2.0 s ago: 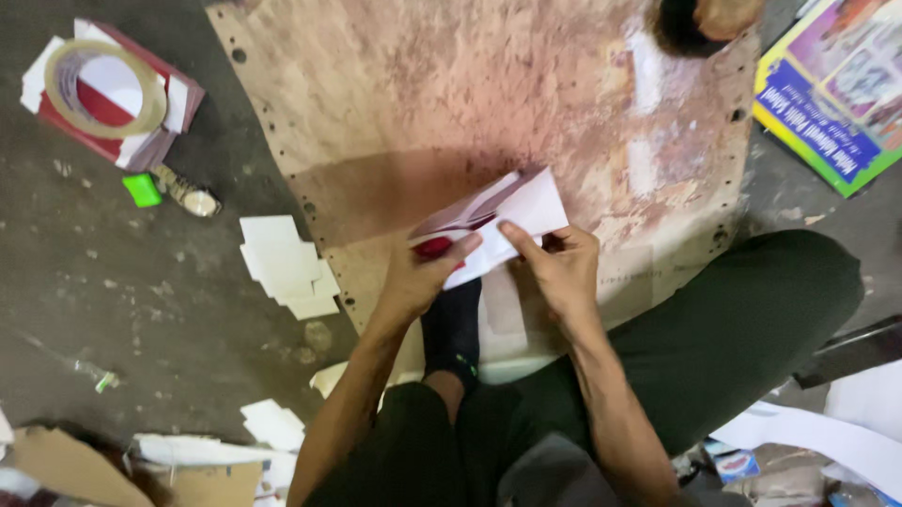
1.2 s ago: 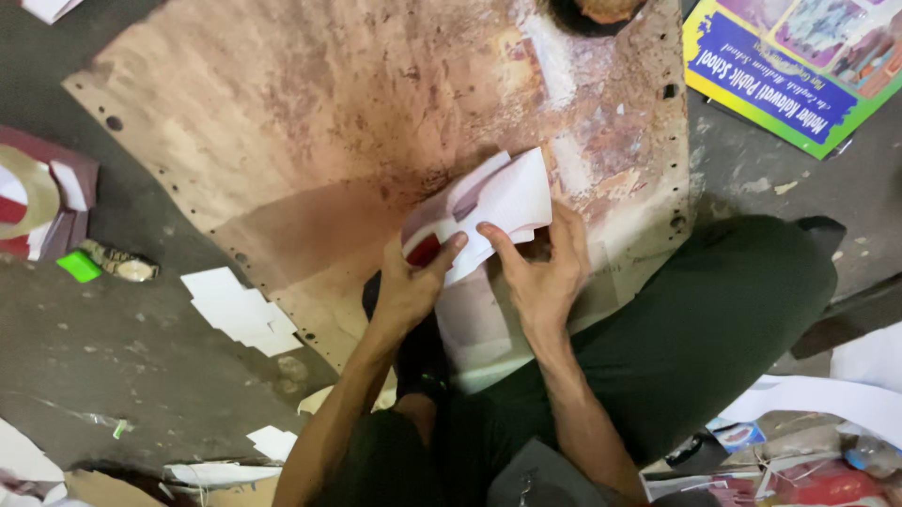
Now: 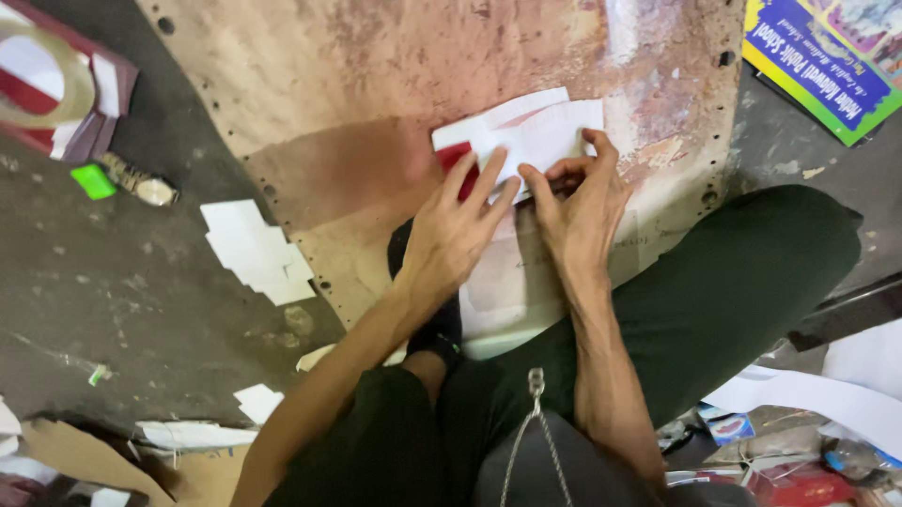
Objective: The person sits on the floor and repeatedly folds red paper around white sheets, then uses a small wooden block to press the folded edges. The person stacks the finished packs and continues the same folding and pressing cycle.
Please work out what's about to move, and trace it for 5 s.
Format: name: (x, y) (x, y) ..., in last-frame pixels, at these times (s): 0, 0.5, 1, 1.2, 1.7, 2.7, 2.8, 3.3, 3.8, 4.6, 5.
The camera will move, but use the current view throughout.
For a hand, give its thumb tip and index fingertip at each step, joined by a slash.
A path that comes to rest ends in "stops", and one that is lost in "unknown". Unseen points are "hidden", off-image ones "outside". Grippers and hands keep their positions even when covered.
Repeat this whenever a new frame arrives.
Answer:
stack of red and white paper blanks: (519, 144) (508, 152) (505, 132) (511, 136) (527, 145) (519, 162) (528, 135) (523, 134) (514, 154) (508, 153) (518, 135)
dark round wooden block: outside outside outside outside outside outside (858, 98) (552, 173) (541, 190) (675, 163) (854, 37)
left hand: (485, 215)/(511, 172) (479, 218)/(512, 182) (490, 203)/(519, 153) (488, 205)/(517, 150) (494, 211)/(530, 159) (510, 196)/(513, 153) (506, 205)/(498, 148) (500, 210)/(463, 120) (505, 208)/(471, 123) (485, 203)/(525, 160) (503, 191)/(486, 118)
right hand: (525, 170)/(582, 132) (529, 150)/(585, 95) (551, 153)/(611, 105) (541, 157)/(595, 101) outside (877, 66)/outside (785, 124)/(806, 110) (542, 197)/(586, 148) (524, 178)/(552, 130) (687, 141)/(698, 134) (828, 41)/(893, 8)

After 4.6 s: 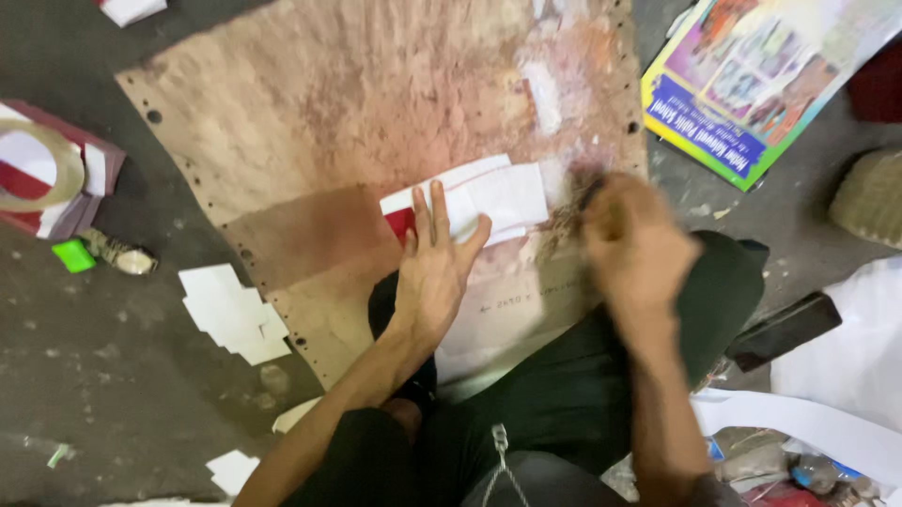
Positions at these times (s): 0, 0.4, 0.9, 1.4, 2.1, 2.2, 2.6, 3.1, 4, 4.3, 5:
dark round wooden block: (606, 206) (734, 99) (493, 219) (507, 226) (578, 170) (573, 170) (493, 221) (499, 236) (558, 220) (572, 197) (683, 129)
left hand: (451, 248)/(483, 208) (466, 237)/(445, 175) (456, 243)/(425, 168) (471, 247)/(444, 180) (455, 259)/(490, 222) (455, 261)/(488, 222) (462, 250)/(441, 179) (448, 242)/(438, 178) (453, 249)/(482, 213) (457, 246)/(485, 212) (466, 239)/(457, 210)
right hand: (616, 186)/(624, 180) (712, 104)/(754, 79) (474, 222)/(490, 181) (494, 222)/(506, 186) (550, 204)/(553, 170) (554, 207)/(556, 176) (485, 248)/(502, 214) (478, 228)/(492, 194) (542, 225)/(574, 200) (528, 182)/(567, 153) (638, 165)/(675, 137)

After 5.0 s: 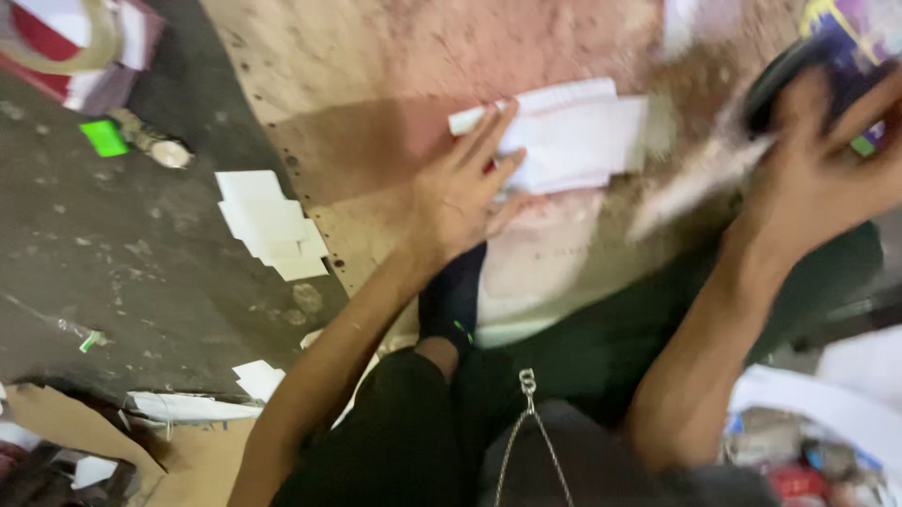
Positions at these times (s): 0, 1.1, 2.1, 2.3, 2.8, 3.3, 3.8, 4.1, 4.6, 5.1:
stack of red and white paper blanks: (550, 138) (553, 157) (525, 222) (511, 238) (460, 218) (446, 177) (453, 186) (458, 218) (486, 214) (478, 195)
dark round wooden block: (810, 92) (840, 22) stops
left hand: (521, 193)/(520, 159) (535, 197)/(542, 155) (501, 245)/(499, 201) (482, 252)/(482, 216) (412, 252)/(423, 207) (447, 242)/(436, 202) (444, 233)/(437, 201) (448, 229)/(442, 196) (449, 218)/(437, 185) (450, 211)/(433, 176)
right hand: (752, 129)/(812, 98) (557, 222)/(596, 177) (533, 223)/(537, 228) (511, 232)/(518, 244) (519, 281)/(533, 251) (507, 244)/(512, 224) (513, 244)/(507, 217) (515, 230)/(520, 199) (518, 236)/(512, 214) (520, 230)/(524, 206)

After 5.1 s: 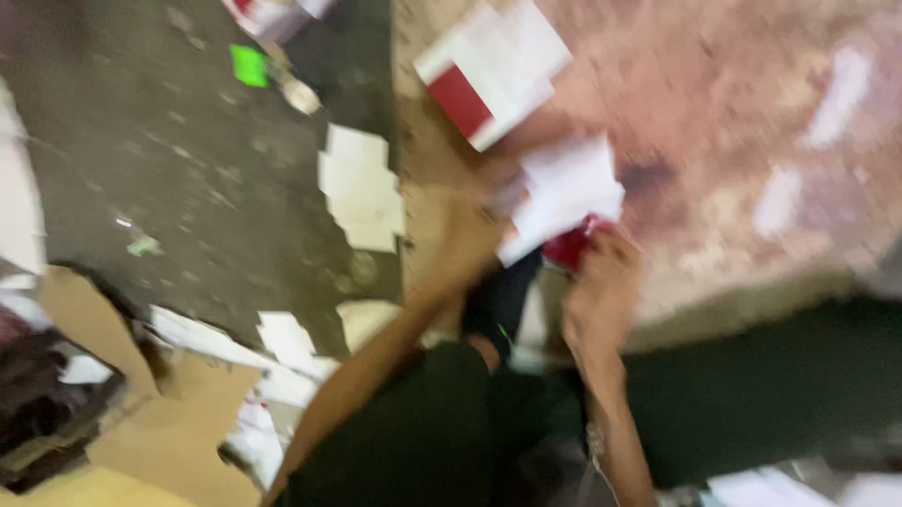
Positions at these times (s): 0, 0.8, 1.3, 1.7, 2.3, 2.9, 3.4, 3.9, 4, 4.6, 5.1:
stack of red and white paper blanks: (557, 194) (546, 199) (536, 212) (541, 177) (543, 203) (542, 184) (528, 203) (540, 214) (534, 165) (524, 188) (541, 204)
left hand: (526, 202)/(515, 166) (527, 205)/(521, 158) (527, 201)/(521, 161) (515, 220)/(503, 204) (523, 197)/(517, 159) (501, 199)/(492, 159) (518, 192)/(512, 172) (530, 196)/(519, 161) (524, 193)/(518, 169) (506, 188)/(500, 172) (509, 215)/(513, 189)
right hand: (596, 235)/(604, 214) (587, 233)/(591, 211) (596, 228)/(601, 202) (586, 231)/(583, 220) (583, 233)/(586, 213) (580, 229)/(584, 207) (587, 226)/(598, 198) (590, 229)/(592, 200) (582, 237)/(586, 216) (582, 245)/(593, 220) (578, 248)/(582, 223)

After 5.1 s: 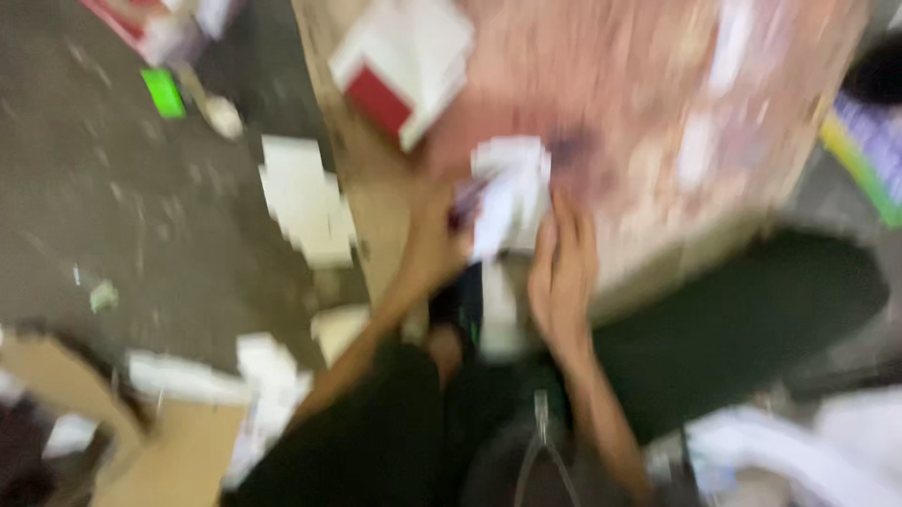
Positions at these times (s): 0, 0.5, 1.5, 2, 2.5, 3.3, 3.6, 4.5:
stack of red and white paper blanks: (493, 211) (496, 234) (484, 241) (483, 238) (481, 235) (472, 193) (463, 164) (483, 234)
left hand: (466, 224)/(466, 199) (470, 231)/(468, 216) (459, 240)/(453, 208) (461, 243)/(451, 208) (462, 241)/(451, 208) (460, 206)/(444, 192) (460, 216)/(452, 201) (466, 212)/(455, 198)

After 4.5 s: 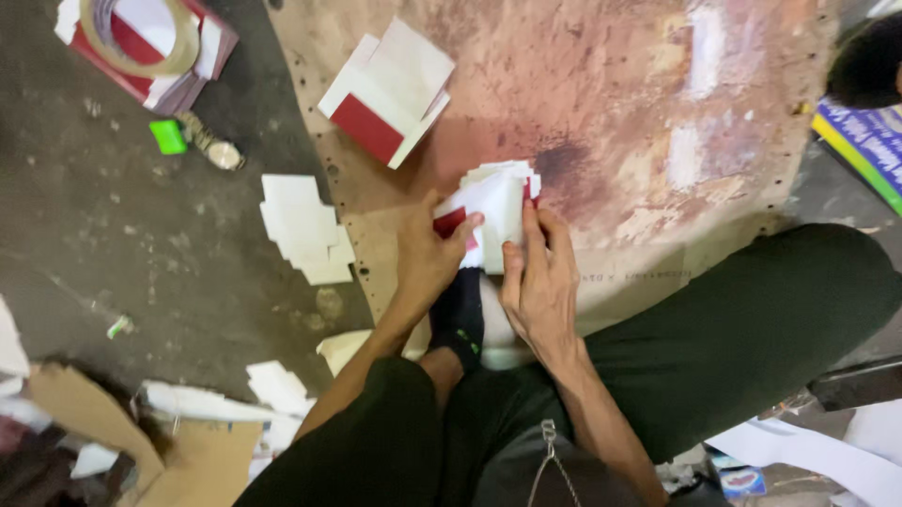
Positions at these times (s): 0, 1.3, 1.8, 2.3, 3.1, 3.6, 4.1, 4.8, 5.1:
stack of red and white paper blanks: (476, 220) (482, 207) (451, 182) (399, 177) (433, 174) (479, 204) (488, 226) (493, 202) (497, 203)
left hand: (459, 198)/(446, 183) (461, 191)/(445, 169) (436, 182)/(421, 182) (385, 193)/(379, 182) (435, 201)/(431, 190) (457, 207)/(451, 196) (466, 206)/(455, 201) (492, 218)/(475, 191) (482, 216)/(477, 179)
right hand: (510, 236)/(518, 201) (505, 227)/(517, 194) (481, 242)/(500, 216) (471, 230)/(500, 204) (492, 254)/(515, 232) (500, 242)/(508, 214) (505, 240)/(515, 209) (506, 238)/(512, 216) (503, 238)/(522, 215)

